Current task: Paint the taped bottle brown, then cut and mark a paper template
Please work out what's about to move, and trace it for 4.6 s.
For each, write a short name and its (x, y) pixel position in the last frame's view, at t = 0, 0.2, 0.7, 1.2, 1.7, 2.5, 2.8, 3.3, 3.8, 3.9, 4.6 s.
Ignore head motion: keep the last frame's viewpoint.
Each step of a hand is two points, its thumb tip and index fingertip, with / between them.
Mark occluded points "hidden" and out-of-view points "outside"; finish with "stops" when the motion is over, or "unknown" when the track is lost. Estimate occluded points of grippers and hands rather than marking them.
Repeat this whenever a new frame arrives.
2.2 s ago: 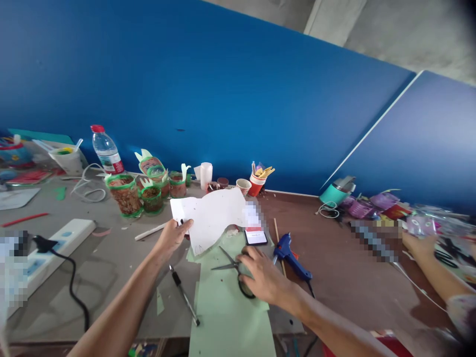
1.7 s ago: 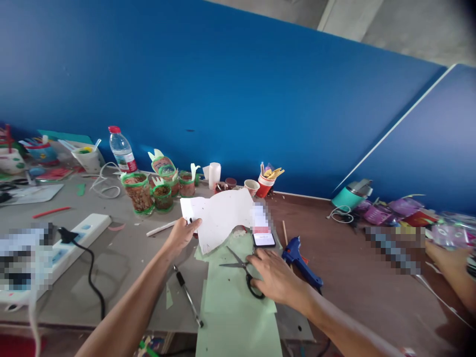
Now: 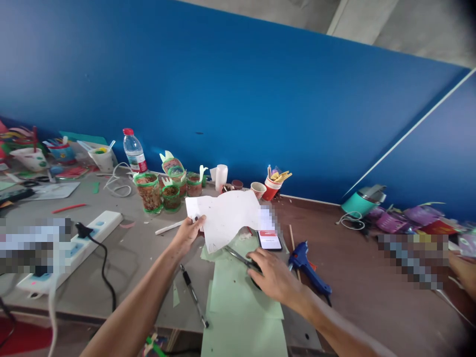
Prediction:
white paper template: (223, 216) (224, 216) (228, 189) (229, 212) (235, 217) (234, 208) (231, 204) (232, 217) (220, 210) (213, 206) (224, 205)
black-handled scissors: (245, 262) (255, 266) stops
left hand: (210, 218)/(208, 217) (208, 215)/(209, 216) (207, 214)/(214, 216) (188, 204)/(208, 211) (215, 229)/(213, 222) (219, 226)/(212, 223) (217, 224)/(210, 221) (218, 229)/(223, 224) (215, 226)/(214, 232) (213, 223)/(214, 226) (224, 234)/(225, 229)
right hand: (251, 269)/(246, 260) (235, 259)/(231, 235) (254, 202)/(249, 208) (250, 228)/(241, 224) (258, 242)/(256, 223) (267, 227)/(264, 239) (261, 232)/(261, 238) (268, 225)/(267, 241) (273, 229)/(257, 226) (267, 231)/(256, 221) (242, 246)/(243, 245)

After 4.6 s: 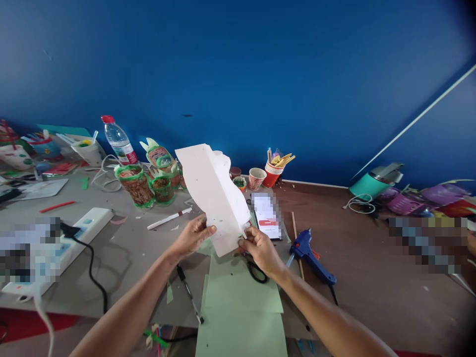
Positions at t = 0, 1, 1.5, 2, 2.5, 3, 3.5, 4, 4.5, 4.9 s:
black pen: (189, 293) (185, 292) (245, 240) (239, 246) (232, 247) (234, 250) stops
left hand: (217, 228)/(218, 222) (210, 225)/(209, 224) (211, 227)/(215, 221) (208, 230)/(209, 232) stops
right hand: (237, 240)/(238, 238) (186, 313)/(190, 314) (248, 250)/(238, 238) (239, 250)/(227, 242) (230, 244)/(219, 245) (225, 249)/(220, 249) (224, 249)/(219, 250) (224, 249)/(218, 249) (224, 250)/(219, 252) (224, 251)/(220, 253)

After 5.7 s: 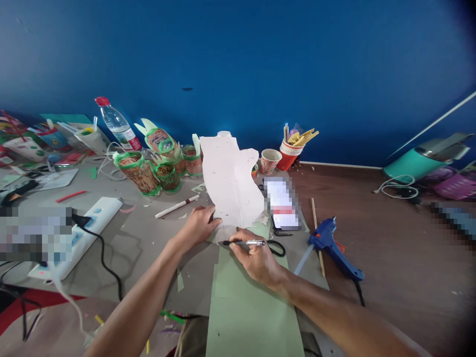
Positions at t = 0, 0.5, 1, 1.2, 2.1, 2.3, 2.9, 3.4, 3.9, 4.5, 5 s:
black pen: (242, 243) (243, 241) (243, 240) (244, 238) (249, 237) (248, 237) (247, 238) (247, 239) (248, 238) (248, 237) (252, 234)
right hand: (234, 243)/(229, 245) (234, 241)/(229, 242) (235, 240)/(229, 240) (236, 239)/(231, 239) (239, 236)/(235, 240) (239, 236)/(235, 239) (238, 237)/(234, 239) (239, 238)/(235, 242) (239, 239)/(236, 244) (240, 237)/(235, 240) (241, 233)/(238, 234)

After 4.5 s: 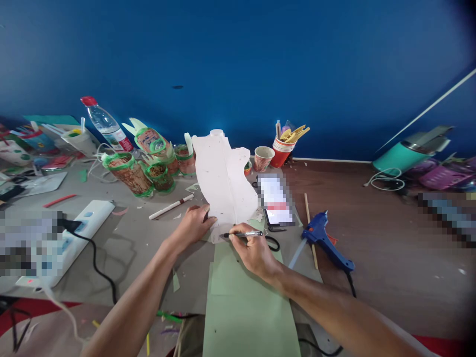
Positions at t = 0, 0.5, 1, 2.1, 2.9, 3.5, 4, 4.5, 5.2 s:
black pen: (242, 234) (246, 231) (250, 228) (246, 231) stops
right hand: (234, 235)/(229, 238) (235, 231)/(232, 232) (239, 229)/(239, 235) (237, 231)/(235, 235) stops

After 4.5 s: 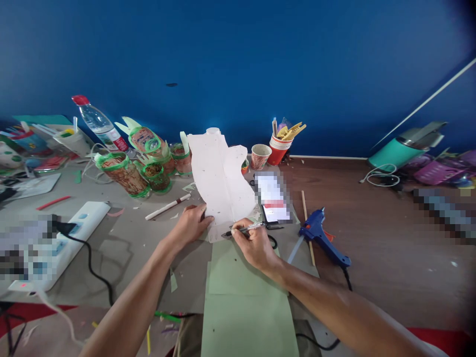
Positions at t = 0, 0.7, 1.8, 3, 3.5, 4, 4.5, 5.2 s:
black pen: (242, 230) (243, 229) (248, 225) (245, 228) (247, 226) (249, 224) stops
right hand: (234, 231)/(233, 237) (235, 230)/(234, 237) (237, 226)/(238, 232) (237, 228)/(237, 235) (237, 227)/(237, 233) (241, 222)/(240, 227) (246, 220)/(238, 214) (244, 222)/(242, 209)

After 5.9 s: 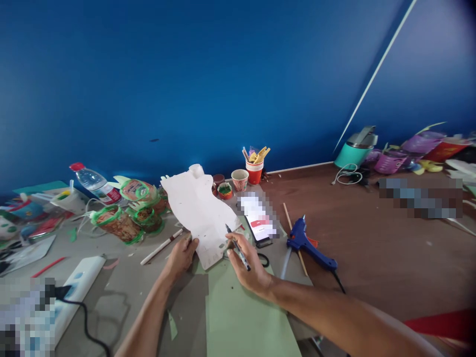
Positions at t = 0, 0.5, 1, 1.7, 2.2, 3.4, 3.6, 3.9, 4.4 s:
right hand: (230, 249)/(226, 237) (230, 248)/(227, 237) (229, 247)/(223, 245) (226, 251)/(226, 257) (225, 252)/(225, 259) (226, 252)/(226, 260) (225, 253)/(226, 263) stops

